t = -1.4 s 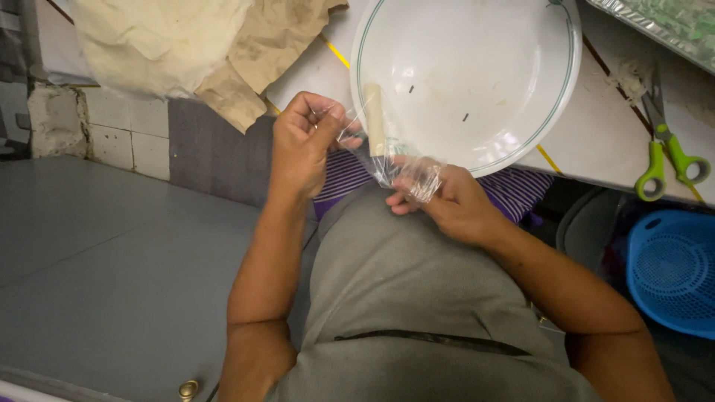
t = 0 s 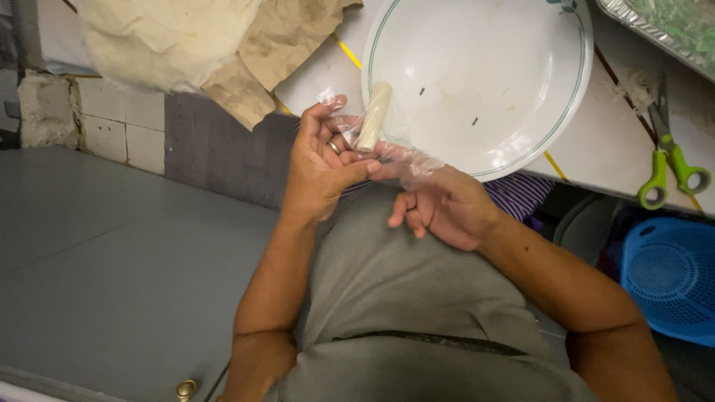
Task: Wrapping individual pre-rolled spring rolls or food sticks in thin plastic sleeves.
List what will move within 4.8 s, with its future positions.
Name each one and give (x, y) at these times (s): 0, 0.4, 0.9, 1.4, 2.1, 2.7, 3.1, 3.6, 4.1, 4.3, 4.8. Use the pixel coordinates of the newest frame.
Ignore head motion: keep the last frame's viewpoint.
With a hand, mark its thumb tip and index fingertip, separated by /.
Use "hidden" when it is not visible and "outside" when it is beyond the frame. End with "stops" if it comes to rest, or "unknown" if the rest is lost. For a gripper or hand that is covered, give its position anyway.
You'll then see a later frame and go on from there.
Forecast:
pale spring roll: (373, 116) (368, 116) (367, 115) (371, 116) (372, 116) (374, 124) (374, 139) (417, 81) (452, 67) (451, 67) (438, 73)
clear plastic sleeve: (385, 143) (384, 145) (385, 148) (387, 148) (390, 141) (398, 150) (415, 149) (464, 96) (504, 71) (502, 68) (476, 77)
left hand: (380, 163)/(338, 99) (370, 163)/(332, 102) (368, 157)/(314, 100) (372, 156)/(330, 113) (389, 165)/(351, 120) (361, 138)/(356, 125) (354, 121)/(352, 118) (397, 65)/(398, 69) (425, 58)/(420, 37) (418, 55)/(434, 35) (408, 79)/(412, 64)
right hand: (416, 170)/(378, 152) (424, 168)/(375, 155) (429, 163)/(380, 162) (398, 159)/(371, 149) (394, 163)/(376, 169) (400, 195)/(398, 146) (423, 181)/(424, 127) (481, 119)/(466, 114) (502, 90)/(528, 82) (499, 85)/(504, 87) (466, 114)/(471, 104)

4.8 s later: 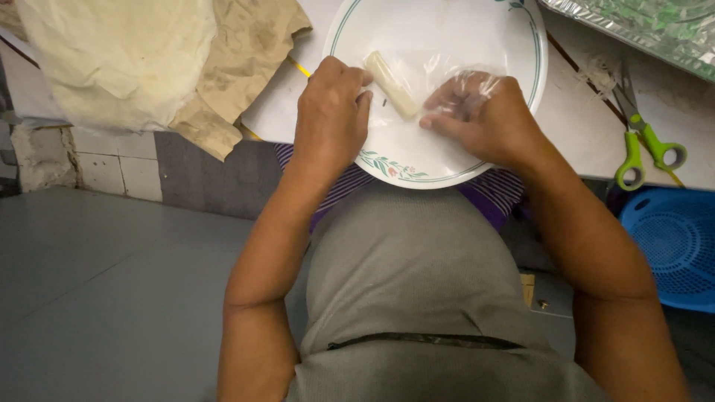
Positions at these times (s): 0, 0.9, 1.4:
pale spring roll: (392, 85) (386, 91) (399, 62)
left hand: (365, 94)/(366, 79) (355, 84)/(358, 60) (367, 45)/(362, 27)
right hand: (426, 121)/(430, 111) (419, 117)/(409, 117) (442, 93)/(433, 94)

